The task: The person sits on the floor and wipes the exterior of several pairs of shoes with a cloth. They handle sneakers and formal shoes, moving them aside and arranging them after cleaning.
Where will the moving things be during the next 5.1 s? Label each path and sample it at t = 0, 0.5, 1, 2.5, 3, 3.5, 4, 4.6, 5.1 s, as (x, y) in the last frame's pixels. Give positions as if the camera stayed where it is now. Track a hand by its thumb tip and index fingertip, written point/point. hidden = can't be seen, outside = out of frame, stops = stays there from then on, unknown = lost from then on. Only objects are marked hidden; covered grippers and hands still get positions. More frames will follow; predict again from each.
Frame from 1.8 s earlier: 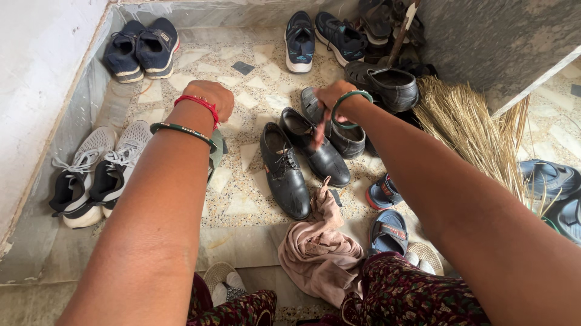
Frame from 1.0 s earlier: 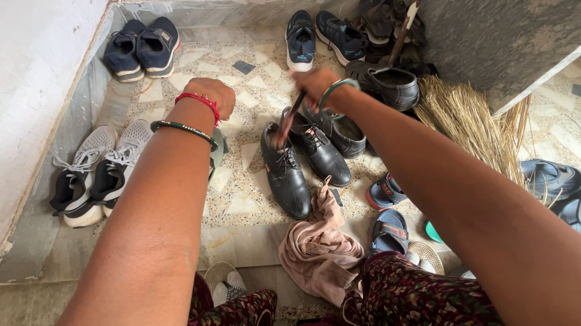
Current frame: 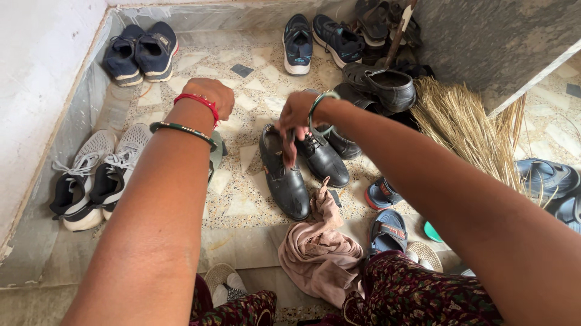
small brush with dark handle and reddish bristles: (289, 145) (293, 156) (295, 160) (286, 141) (272, 147) (299, 129) (330, 125) stops
right hand: (277, 128)/(284, 134) (281, 141)/(290, 149) (281, 136)/(290, 146) (283, 129)/(282, 133) (287, 137)/(285, 132) (298, 110)/(298, 118) (322, 113)/(336, 111) (321, 113)/(331, 117) (326, 109)/(339, 116)

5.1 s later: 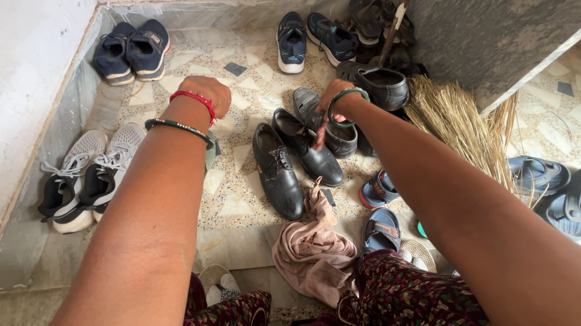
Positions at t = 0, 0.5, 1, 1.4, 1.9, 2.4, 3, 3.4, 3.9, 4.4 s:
small brush with dark handle and reddish bristles: (321, 129) (328, 124) (332, 129) (293, 84) (280, 150) (278, 161) (272, 150) (272, 140) (279, 148) (280, 155)
right hand: (319, 109)/(332, 116) (322, 104)/(339, 102) (330, 103)/(332, 104) (295, 73)/(295, 69) (264, 127)/(274, 126) (269, 157)/(264, 152) (264, 141)/(263, 142) (263, 133)/(263, 129) (273, 139)/(267, 138) (272, 152)/(270, 149)

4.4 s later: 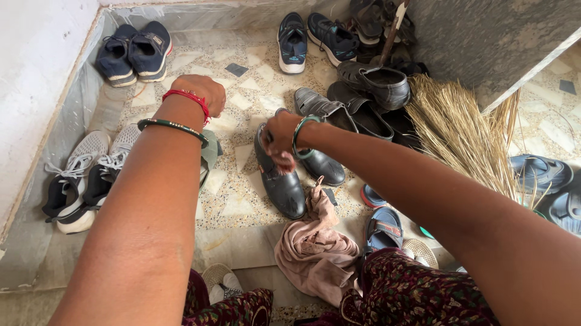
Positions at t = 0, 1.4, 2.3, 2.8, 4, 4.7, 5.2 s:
small brush with dark handle and reddish bristles: (280, 156) (304, 109) (322, 126) (301, 97) (304, 95) (310, 127) (332, 112)
right hand: (272, 152)/(270, 149) (308, 84)/(322, 85) (332, 118)/(331, 105) (311, 75)/(315, 81) (315, 69)/(322, 76) (311, 95)/(320, 102) (327, 75)/(338, 86)

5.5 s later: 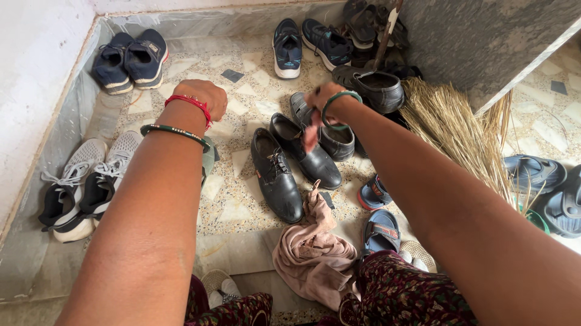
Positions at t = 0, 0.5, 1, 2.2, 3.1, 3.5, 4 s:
small brush with dark handle and reddish bristles: (313, 127) (331, 125) (313, 95) (312, 110) (327, 130) (289, 103) (277, 132)
left hand: (217, 112)/(214, 108) (215, 114)/(212, 108) (214, 113)/(213, 108) (222, 110)/(222, 109) (231, 113)/(232, 113) (243, 109)/(244, 110) (248, 116)/(251, 114)
right hand: (305, 96)/(314, 107) (324, 96)/(330, 106) (320, 63)/(319, 74) (318, 74)/(318, 87) (320, 101)/(332, 101) (303, 68)/(300, 81) (274, 99)/(274, 106)

